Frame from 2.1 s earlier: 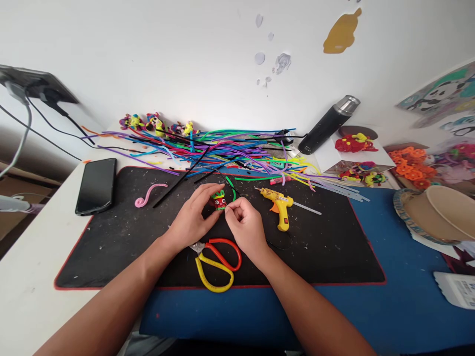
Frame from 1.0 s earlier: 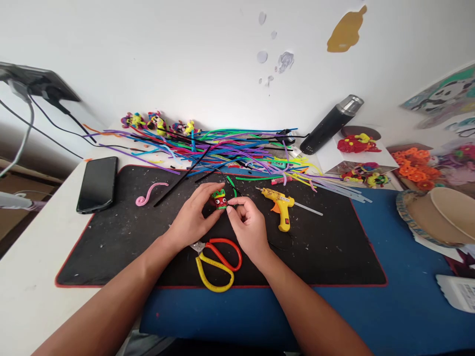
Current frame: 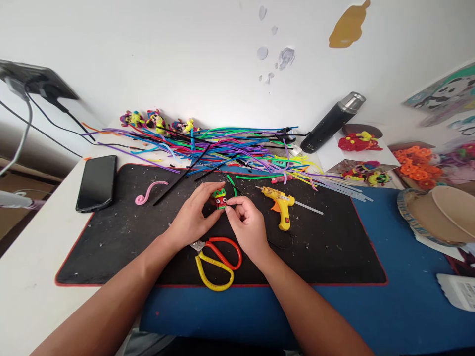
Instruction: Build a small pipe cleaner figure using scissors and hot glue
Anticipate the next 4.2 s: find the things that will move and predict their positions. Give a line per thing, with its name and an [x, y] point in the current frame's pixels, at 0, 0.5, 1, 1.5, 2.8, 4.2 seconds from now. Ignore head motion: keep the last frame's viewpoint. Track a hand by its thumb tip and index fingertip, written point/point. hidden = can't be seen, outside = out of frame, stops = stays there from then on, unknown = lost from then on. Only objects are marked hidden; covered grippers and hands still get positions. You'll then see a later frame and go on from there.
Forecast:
small red and green pipe cleaner figure: [220, 198] [220, 198] [221, 198] [221, 199] [235, 210] [237, 215]
left hand: [218, 207]/[226, 186] [219, 208]/[227, 187] [219, 208]/[226, 186] [219, 207]/[226, 186] [234, 225]/[238, 192] [238, 227]/[243, 198]
right hand: [228, 208]/[227, 206] [229, 208]/[227, 206] [229, 208]/[227, 206] [231, 207]/[227, 206] [241, 196]/[239, 209] [244, 202]/[242, 212]

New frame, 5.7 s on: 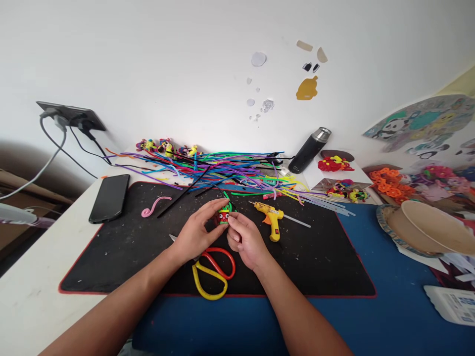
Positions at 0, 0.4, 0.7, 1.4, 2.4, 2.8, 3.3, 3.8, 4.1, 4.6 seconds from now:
small red and green pipe cleaner figure: [224, 216] [225, 216] [225, 216] [224, 215] [220, 211] [216, 208] [211, 204] [210, 209] [211, 209] [207, 208]
left hand: [223, 223]/[230, 202] [224, 223]/[231, 203] [223, 223]/[231, 203] [224, 224]/[231, 203] [220, 218]/[226, 196] [218, 214]/[221, 195] [211, 208]/[214, 190] [209, 215]/[215, 200] [209, 216]/[215, 198] [215, 215]/[217, 196]
right hand: [228, 217]/[226, 218] [228, 217]/[226, 218] [228, 217]/[226, 218] [228, 217]/[226, 218] [229, 215]/[224, 216] [227, 217]/[222, 217] [227, 218]/[221, 218] [246, 208]/[239, 211] [259, 202]/[253, 211] [268, 202]/[264, 216]

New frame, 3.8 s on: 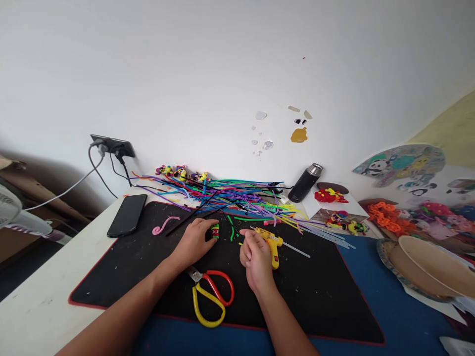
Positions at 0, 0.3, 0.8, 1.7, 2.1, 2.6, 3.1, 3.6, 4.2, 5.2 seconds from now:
left hand: [213, 237]/[219, 222] [213, 238]/[219, 221] [219, 236]/[221, 219] [147, 164]/[147, 168] [215, 250]/[206, 250] [212, 237]/[214, 230] [214, 234]/[213, 236] [216, 231]/[214, 234] [167, 187]/[157, 190] [200, 230]/[201, 205]
right hand: [247, 230]/[241, 234] [259, 226]/[253, 235] [267, 226]/[263, 240] [252, 231]/[248, 243] [247, 232]/[245, 245] [244, 233]/[243, 246] [244, 233]/[242, 247] [242, 234]/[240, 248] [243, 234]/[240, 248] [240, 236]/[238, 250]

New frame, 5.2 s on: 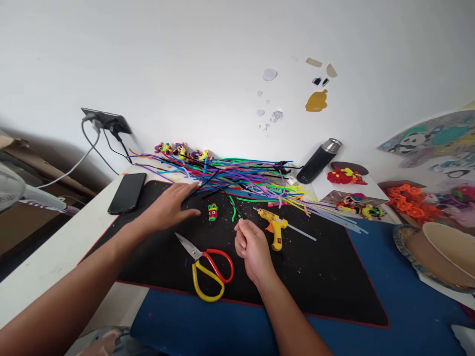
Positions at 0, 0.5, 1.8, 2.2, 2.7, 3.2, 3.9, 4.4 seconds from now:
small red and green pipe cleaner figure: [212, 212] [212, 213] [220, 200] [227, 214] [230, 228] [232, 230] [227, 227] [224, 225]
left hand: [199, 210]/[200, 184] [214, 221]/[219, 205] [219, 207]/[226, 193] [224, 221]/[234, 204] [226, 235]/[244, 217] [226, 240]/[240, 213] [223, 234]/[230, 214] [218, 233]/[226, 214]
right hand: [239, 218]/[237, 231] [238, 219]/[237, 232] [236, 219]/[235, 233] [238, 219]/[236, 232] [238, 219]/[236, 232] [238, 220]/[239, 234] [236, 219]/[237, 234] [231, 223]/[228, 230]

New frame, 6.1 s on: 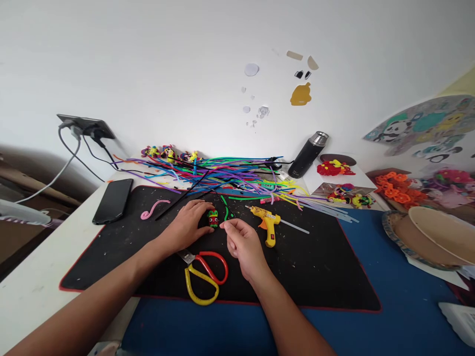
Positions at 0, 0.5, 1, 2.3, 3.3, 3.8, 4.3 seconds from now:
black pipe cleaner: hidden hidden hidden [216, 185] [202, 124] [219, 211] [212, 214]
left hand: [211, 226]/[215, 210] [210, 227]/[214, 207] [206, 213]/[206, 198] [203, 194]/[198, 197] [164, 159]/[158, 156] [189, 200]/[188, 201] [171, 209]/[171, 211]
right hand: [224, 222]/[222, 228] [229, 218]/[225, 226] [217, 226]/[213, 233] [202, 244]/[203, 248] [209, 237]/[209, 245] [238, 213]/[228, 217] [228, 218]/[219, 228]

